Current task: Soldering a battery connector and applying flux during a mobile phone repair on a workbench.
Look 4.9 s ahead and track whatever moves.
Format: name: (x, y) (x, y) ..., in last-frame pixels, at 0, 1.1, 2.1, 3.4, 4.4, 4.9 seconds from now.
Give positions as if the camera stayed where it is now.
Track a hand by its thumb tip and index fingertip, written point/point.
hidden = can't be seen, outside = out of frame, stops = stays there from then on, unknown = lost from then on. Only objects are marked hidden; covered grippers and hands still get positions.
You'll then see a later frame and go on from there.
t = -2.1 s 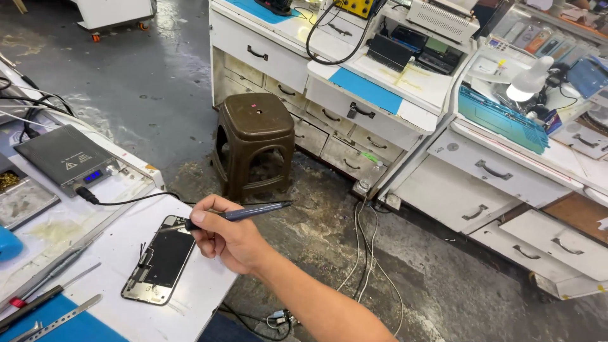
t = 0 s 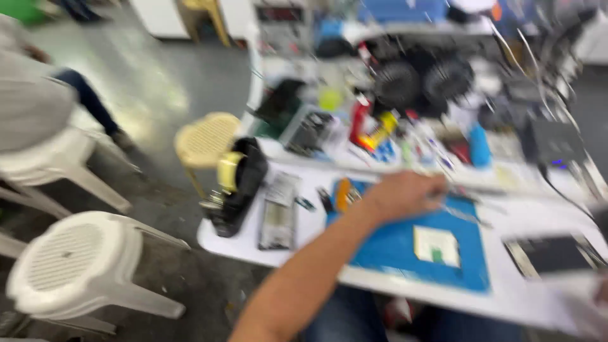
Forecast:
soldering iron with blue-grey handle: hidden (561, 270) (565, 270) (581, 297) (554, 281) (545, 278)
curved metal tweezers: hidden (430, 212) (442, 224) hidden (448, 221) (445, 225)
left hand: (435, 197)/(438, 187) (436, 217)/(429, 225) (433, 255)/(427, 229) (423, 252)/(437, 225) (443, 224)/(430, 229) (442, 228)/(424, 232)
right hand: (579, 223)/(592, 223) (497, 243)/(510, 256) (514, 247)/(526, 261) (525, 267)/(529, 276) (497, 248)/(505, 264) (494, 248)/(502, 263)

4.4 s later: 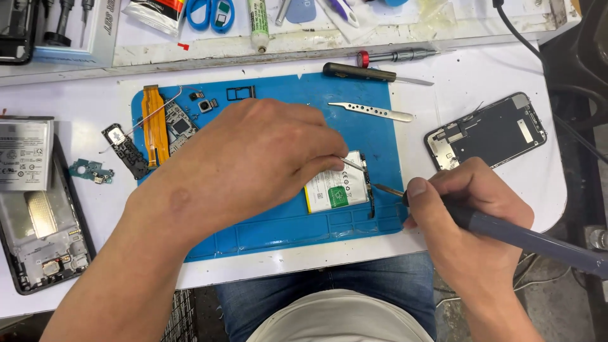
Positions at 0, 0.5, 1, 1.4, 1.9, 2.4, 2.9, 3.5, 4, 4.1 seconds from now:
soldering iron with blue-grey handle: (494, 228) (482, 223) (481, 221) (480, 221) (479, 220) (480, 219) stops
left hand: (335, 162)/(316, 172) (336, 160)/(310, 171) (337, 156)/(308, 168) (341, 157)/(316, 165) (340, 157)/(317, 164) (340, 158)/(314, 165) (340, 158)/(319, 163) stops

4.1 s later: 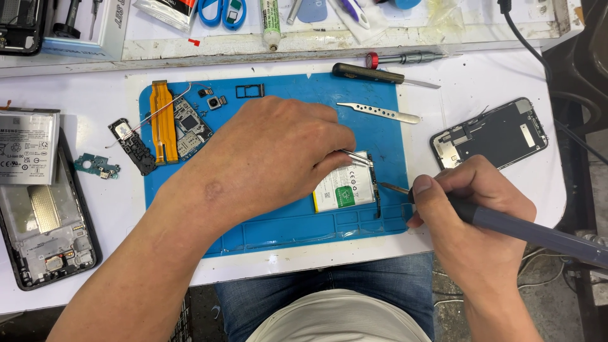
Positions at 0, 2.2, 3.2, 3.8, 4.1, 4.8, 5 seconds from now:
soldering iron with blue-grey handle: (492, 220) (598, 272) (581, 240) (578, 236) (578, 236) (585, 235) (584, 233)
curved metal tweezers: (344, 153) hidden (345, 124) stops
left hand: (349, 159)/(333, 162) (440, 126)/(446, 102) (358, 135)/(351, 119) stops
right hand: (423, 177)/(435, 202) (559, 201)/(564, 204) (515, 175)/(517, 205) stops

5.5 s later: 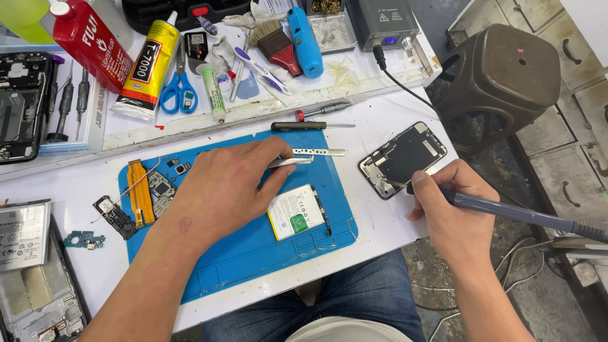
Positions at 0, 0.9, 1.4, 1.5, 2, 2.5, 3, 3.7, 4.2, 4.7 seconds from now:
soldering iron with blue-grey handle: (480, 205) (478, 204) (492, 195) (486, 205) (416, 226) stops
curved metal tweezers: (279, 163) (278, 161) (277, 161) (278, 164) (279, 178) (277, 183) stops
left hand: (291, 169)/(284, 159) (291, 167)/(285, 157) (290, 168)/(282, 156) (291, 170)/(283, 163) (292, 178)/(282, 183) (293, 186)/(280, 189) stops
right hand: (419, 173)/(427, 197) (419, 171)/(426, 196) (430, 169)/(440, 194) (436, 177)/(442, 195) (359, 198)/(370, 212) stops

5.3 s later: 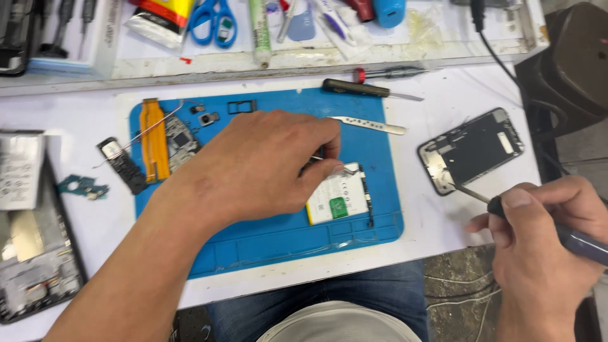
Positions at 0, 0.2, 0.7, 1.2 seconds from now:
soldering iron with blue-grey handle: (551, 231) (577, 234) (559, 225) (557, 222)
right hand: (515, 192)/(525, 212) (504, 179)/(507, 203) (495, 174)/(498, 198) (495, 174)/(496, 196)

